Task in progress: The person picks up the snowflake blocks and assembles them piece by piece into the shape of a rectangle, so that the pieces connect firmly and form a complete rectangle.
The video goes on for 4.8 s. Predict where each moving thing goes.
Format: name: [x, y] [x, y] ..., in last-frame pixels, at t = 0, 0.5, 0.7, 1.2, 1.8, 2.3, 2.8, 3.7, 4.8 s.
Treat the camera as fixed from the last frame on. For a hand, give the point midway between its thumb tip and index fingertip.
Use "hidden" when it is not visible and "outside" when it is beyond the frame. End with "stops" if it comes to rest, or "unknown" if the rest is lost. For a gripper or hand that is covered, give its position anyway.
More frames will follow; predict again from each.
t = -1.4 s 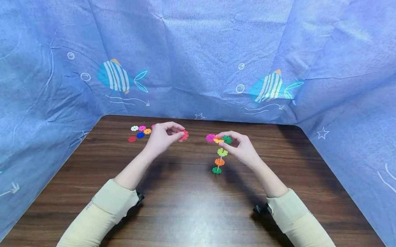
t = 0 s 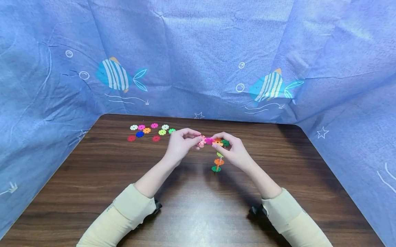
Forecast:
multicolored snowflake block assembly: [220, 154] [220, 153] [219, 153] [223, 154] [230, 155] stops
red snowflake block: [202, 141] [203, 141] [203, 141] [204, 140] [209, 140] [214, 138] stops
left hand: [201, 137] [203, 137] [203, 136] [203, 135] [186, 128] [168, 128] [159, 134] [158, 141] [160, 142]
right hand: [212, 143] [212, 143] [211, 144] [214, 142] [220, 141] stops

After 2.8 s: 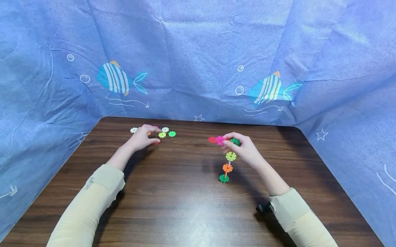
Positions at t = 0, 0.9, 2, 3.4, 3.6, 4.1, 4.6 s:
dark red snowflake block: [157, 143] [157, 142] [158, 145] [185, 136] [190, 137] [200, 139] [205, 140]
left hand: [159, 136] [158, 143] [160, 144] [184, 135] [189, 135] [200, 137] [205, 139]

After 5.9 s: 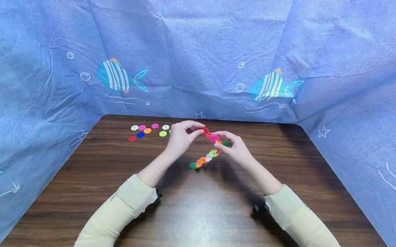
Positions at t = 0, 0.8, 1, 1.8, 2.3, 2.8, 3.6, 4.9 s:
multicolored snowflake block assembly: [214, 152] [205, 160] [207, 160] [207, 160] [201, 160] [202, 161] [206, 162] [206, 161]
dark red snowflake block: [205, 130] [212, 143] [214, 144] [216, 146] [217, 146] [217, 146] [220, 146] [218, 142]
left hand: [205, 129] [212, 141] [212, 142] [213, 144] [193, 135] [174, 129] [164, 135] [164, 134]
right hand: [214, 140] [220, 150] [222, 149] [219, 146] [218, 147] [217, 148] [221, 147] [218, 142]

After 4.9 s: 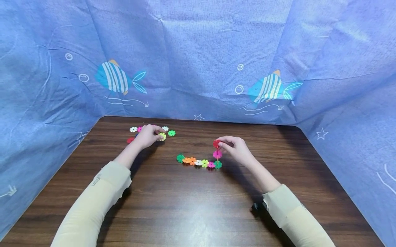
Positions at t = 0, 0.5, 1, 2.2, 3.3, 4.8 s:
yellow-green snowflake block: [162, 137] [172, 133] [188, 135] [207, 147] [208, 150] [212, 149]
left hand: [163, 135] [173, 131] [187, 132] [207, 145] [209, 148] [183, 127]

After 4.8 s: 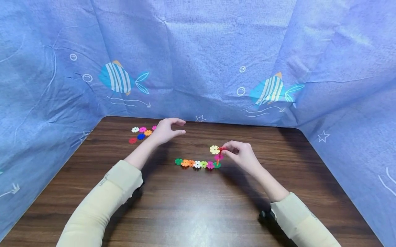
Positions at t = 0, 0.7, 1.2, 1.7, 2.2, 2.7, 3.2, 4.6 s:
bright green snowflake block: [174, 134] [174, 134] [174, 136] [170, 143] [170, 143] [178, 141] [190, 140] [208, 149]
left hand: [185, 127] [174, 134] [172, 138] [170, 143] [170, 141] [177, 139] [189, 139] [206, 150]

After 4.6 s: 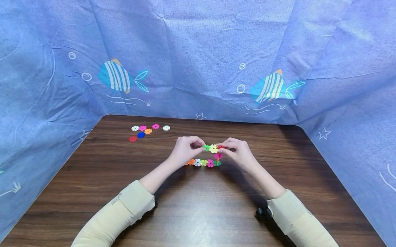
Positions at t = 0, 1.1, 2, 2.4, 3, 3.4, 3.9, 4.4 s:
red snowflake block: [133, 139] [133, 139] [133, 139] [133, 139] [132, 140] [132, 141] [135, 138] [147, 133]
left hand: [205, 148] [194, 143] [141, 130] [135, 136] [133, 141] [133, 142] [136, 140] [147, 134]

